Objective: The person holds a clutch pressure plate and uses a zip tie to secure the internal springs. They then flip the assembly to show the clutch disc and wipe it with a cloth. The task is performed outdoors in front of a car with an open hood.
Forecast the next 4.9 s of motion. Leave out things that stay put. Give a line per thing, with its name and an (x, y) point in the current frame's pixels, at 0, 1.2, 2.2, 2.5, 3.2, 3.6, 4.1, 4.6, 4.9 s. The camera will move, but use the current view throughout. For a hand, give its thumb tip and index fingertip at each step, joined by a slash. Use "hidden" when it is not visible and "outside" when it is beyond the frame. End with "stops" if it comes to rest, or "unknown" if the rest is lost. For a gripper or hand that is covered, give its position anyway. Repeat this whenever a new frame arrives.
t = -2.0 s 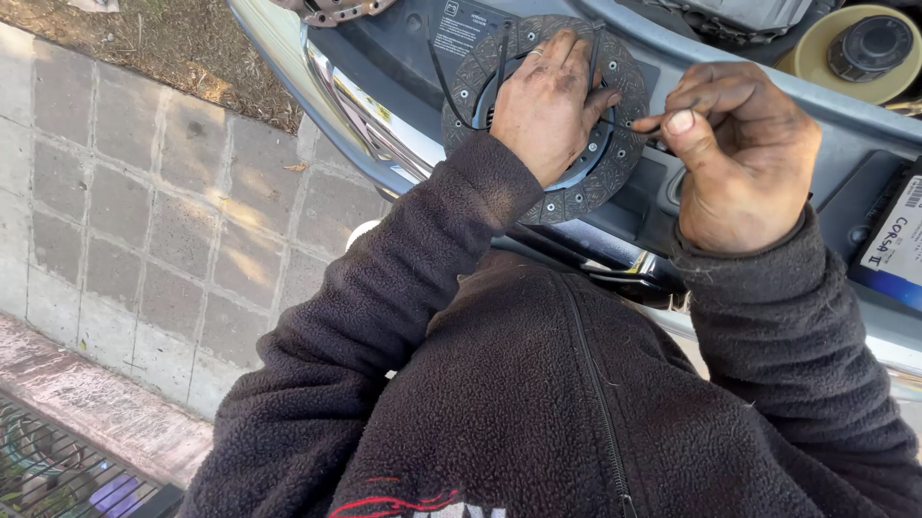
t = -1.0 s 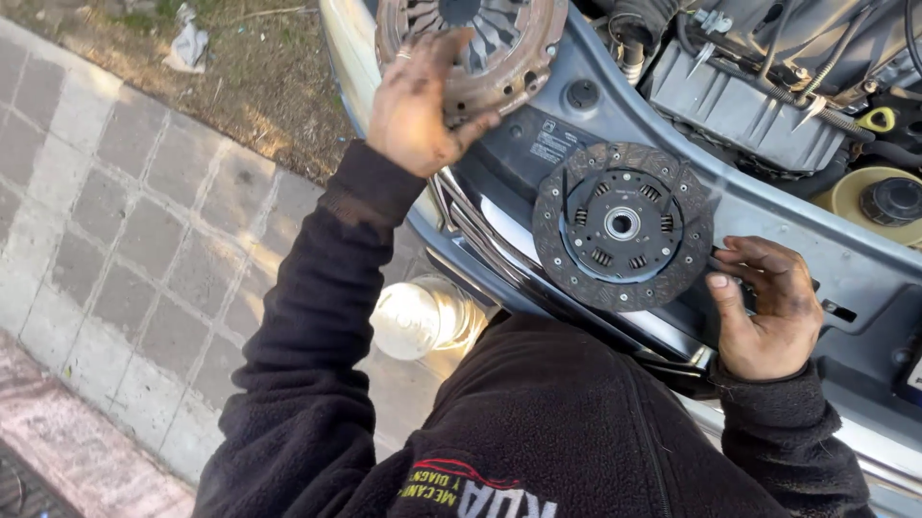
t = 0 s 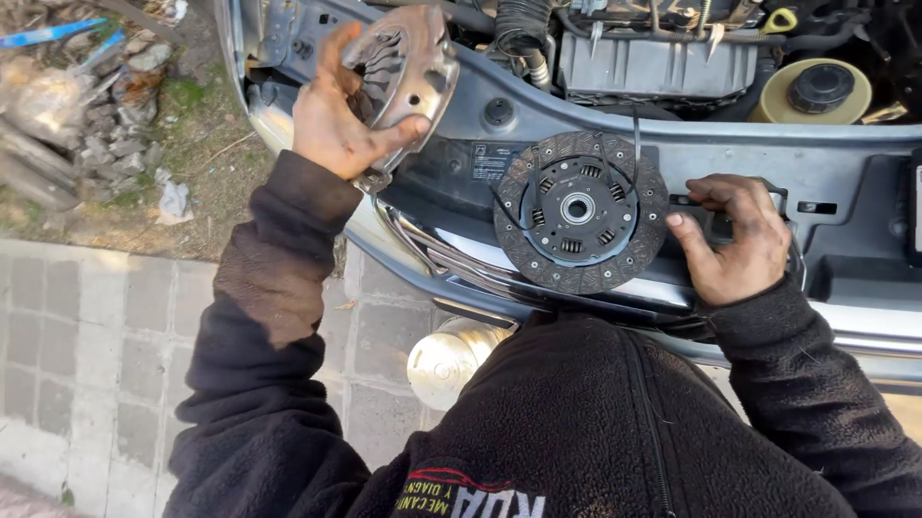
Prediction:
rusty clutch pressure plate: (396, 86) (535, 161) (559, 158) (559, 156) (561, 165) (557, 171) (570, 182) (563, 167) (568, 170)
dark clutch friction disc: (579, 211) hidden (536, 151) (536, 149) (546, 160) (554, 167) (557, 182) (558, 191) (556, 195)
left hand: (425, 137)/(353, 34) (589, 252)/(533, 126) (602, 262)/(560, 143) (605, 263)/(562, 157) (607, 267)/(579, 168) (617, 273)/(595, 173) (476, 204)/(445, 181) (489, 187)/(460, 151) (510, 181)/(503, 146)
right hand: (671, 214)/(702, 194) (556, 150)/(547, 113) (618, 108)/(572, 112) (601, 121)/(569, 112) (699, 114)/(627, 127) (661, 127)/(625, 124) (674, 137)/(650, 132) (682, 150)/(657, 154) (678, 160)/(649, 165)

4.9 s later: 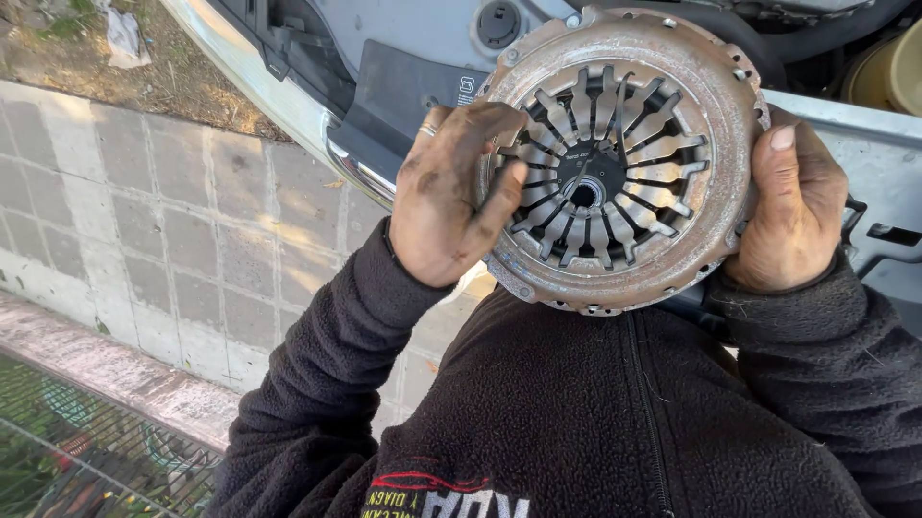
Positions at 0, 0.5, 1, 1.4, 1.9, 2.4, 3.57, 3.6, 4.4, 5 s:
rusty clutch pressure plate: (614, 161) (608, 173) (605, 175) (616, 170) (631, 160) (643, 149) (641, 156) (640, 155) (630, 168) (622, 168)
dark clutch friction disc: (591, 178) (590, 190) (587, 208) (599, 205) (631, 156) (643, 134) (647, 150) (645, 151) (613, 182) (600, 180)
left hand: (525, 174)/(518, 121) (499, 161)/(524, 113) (491, 120)/(476, 63) (502, 124)/(526, 87) (503, 121)/(545, 127) (509, 74)/(570, 109) (499, 53)/(555, 88) (499, 54)/(554, 83) (552, 119)/(524, 48) (552, 114)/(508, 30)
right hand: (785, 141)/(734, 128) (780, 152)/(727, 127) (780, 158)/(733, 121) (805, 155)/(769, 99) (816, 134)/(785, 95) (826, 140)/(800, 103) (828, 141)/(798, 113) (827, 142)/(798, 113) (819, 133)/(784, 118) (741, 146)/(785, 120)

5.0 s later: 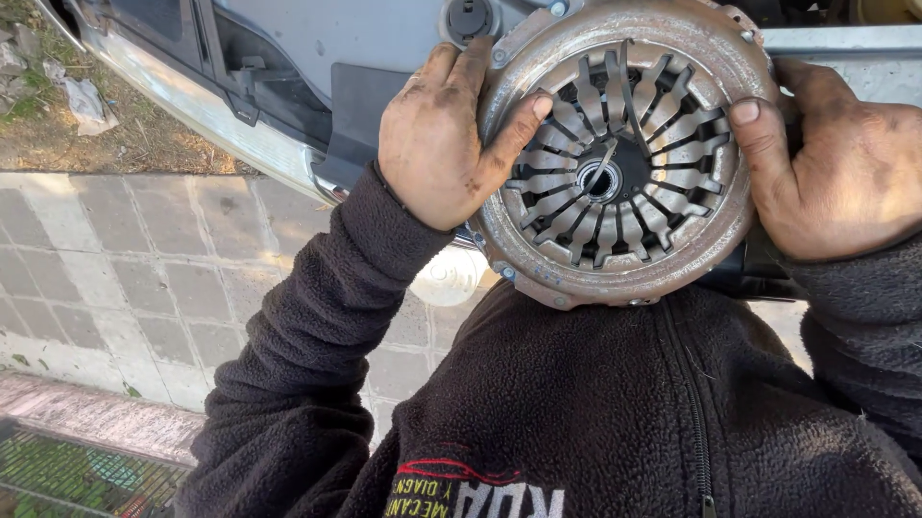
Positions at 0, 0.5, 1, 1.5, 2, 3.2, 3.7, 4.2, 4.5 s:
rusty clutch pressure plate: (622, 151) (601, 148) (590, 138) (586, 140) (588, 141) (584, 112) (578, 108) (576, 106) (563, 98)
dark clutch friction disc: (608, 173) (593, 161) (593, 161) (593, 161) hidden (545, 106) (547, 100) (552, 99) (537, 92)
black zip tie: (628, 92) (628, 92) (628, 92) (628, 92) (599, 114) (697, 68) (681, 52) (691, 53) (676, 57)
left hand: (541, 110)/(482, 35) (600, 183)/(574, 149) (570, 161)/(556, 152) (554, 185)/(552, 168) (590, 204)/(591, 164) (508, 207)/(446, 147) (502, 203)/(433, 156) (505, 204)/(436, 167) (487, 190)/(421, 137)
right hand: (742, 106)/(782, 71) (739, 150)/(788, 89) (657, 171)/(687, 135) (644, 175)/(670, 131) (602, 153)/(628, 93) (643, 123)/(673, 101) (628, 110)/(654, 92) (626, 110)/(666, 97) (621, 101)/(651, 106)

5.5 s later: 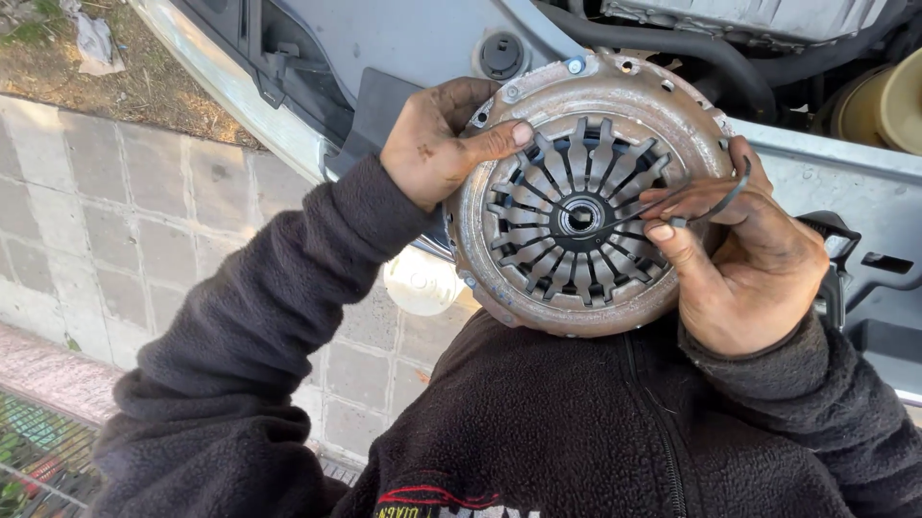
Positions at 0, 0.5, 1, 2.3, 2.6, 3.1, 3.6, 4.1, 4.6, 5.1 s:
rusty clutch pressure plate: (588, 196) (588, 190) (596, 193) (625, 202) stops
dark clutch friction disc: (581, 220) (580, 215) (588, 218) (611, 233) (611, 233) (613, 238) (617, 218) stops
black zip tie: (706, 214) (717, 234) (775, 205) stops
black zip tie: hidden hidden hidden hidden hidden hidden (569, 177) (539, 194) (515, 197) (557, 190)
left hand: (524, 140)/(517, 103) (534, 135)/(527, 87) (537, 144)/(532, 81) (564, 147)/(535, 77) (561, 142)/(536, 79) (570, 145)/(539, 74) (567, 185)/(573, 162) (561, 177)/(564, 152) (549, 178)/(556, 157) (513, 261)/(533, 227)
right hand: (645, 222)/(668, 225) (653, 223)/(684, 227) (647, 266)/(727, 217) (727, 298)/(730, 258) (720, 300)/(732, 256) (720, 295)/(733, 252) (659, 231)/(645, 206) (568, 274)/(546, 234) (543, 246)/(551, 175) (582, 177)/(592, 161)

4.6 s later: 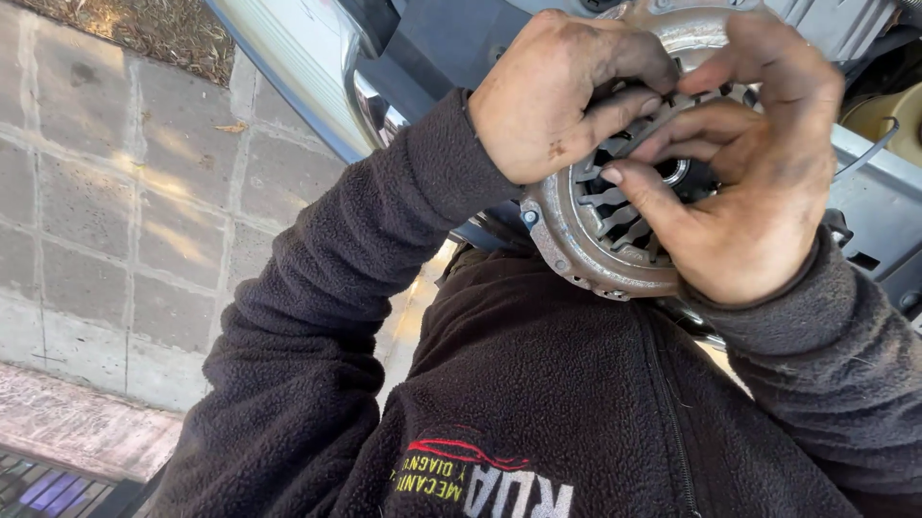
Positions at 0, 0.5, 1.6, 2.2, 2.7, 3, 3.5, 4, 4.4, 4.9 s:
black zip tie: (666, 98) (687, 108) (641, 129) (649, 118) (634, 153) (656, 136) (649, 144) (619, 137) (638, 136) (626, 109)
left hand: (647, 106)/(668, 81) (598, 190)/(630, 154) (631, 161)/(628, 159) (646, 139)/(635, 145) (664, 120)/(652, 114) (656, 144)/(659, 124) (631, 216)/(628, 165) (631, 173)/(623, 155) (623, 179)/(622, 164) (636, 147)/(628, 130)
right hand: (629, 180)/(716, 77) (670, 116)/(692, 97) (660, 128)/(674, 111) (673, 139)/(673, 121) (656, 137)/(666, 132) (655, 159)/(664, 127) (670, 149)/(676, 119) (663, 169)/(676, 128) (665, 163)/(668, 130) (683, 179)/(673, 144)

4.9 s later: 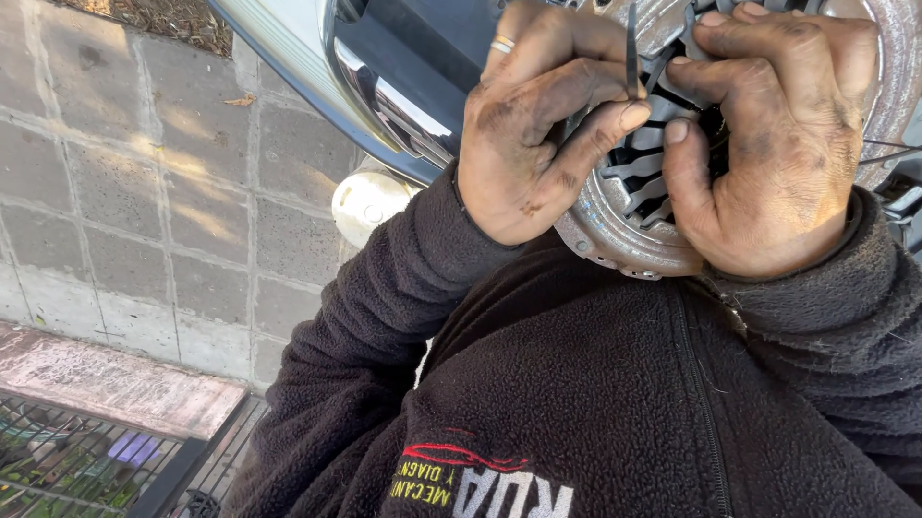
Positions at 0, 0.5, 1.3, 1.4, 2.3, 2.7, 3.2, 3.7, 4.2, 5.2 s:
black zip tie: (890, 154) (890, 154) (890, 154) (890, 154) (890, 154) (890, 154) (890, 154) (890, 154) (890, 154) (839, 117)
black zip tie: (632, 69) (621, 90) (666, 77) (678, 69) (649, 52) (635, 44) (644, 34) (622, 72) (603, 68) (603, 68)
left hand: (647, 116)/(636, 96) (642, 141)/(641, 112) (659, 106)/(658, 86) (666, 99)/(657, 88) (668, 23)/(661, 19) (633, 66)/(629, 70) (636, 68)/(639, 78) (619, 113)/(618, 121) (522, 274)/(484, 177) (808, 117)/(827, 90)
right hand: (710, 139)/(696, 99) (696, 166)/(714, 96) (690, 152)/(729, 61) (664, 146)/(719, 40) (677, 152)/(737, 58) (672, 146)/(696, 82) (676, 150)/(697, 78) (656, 155)/(690, 66) (800, 259)/(848, 210) (796, 147)/(802, 129)

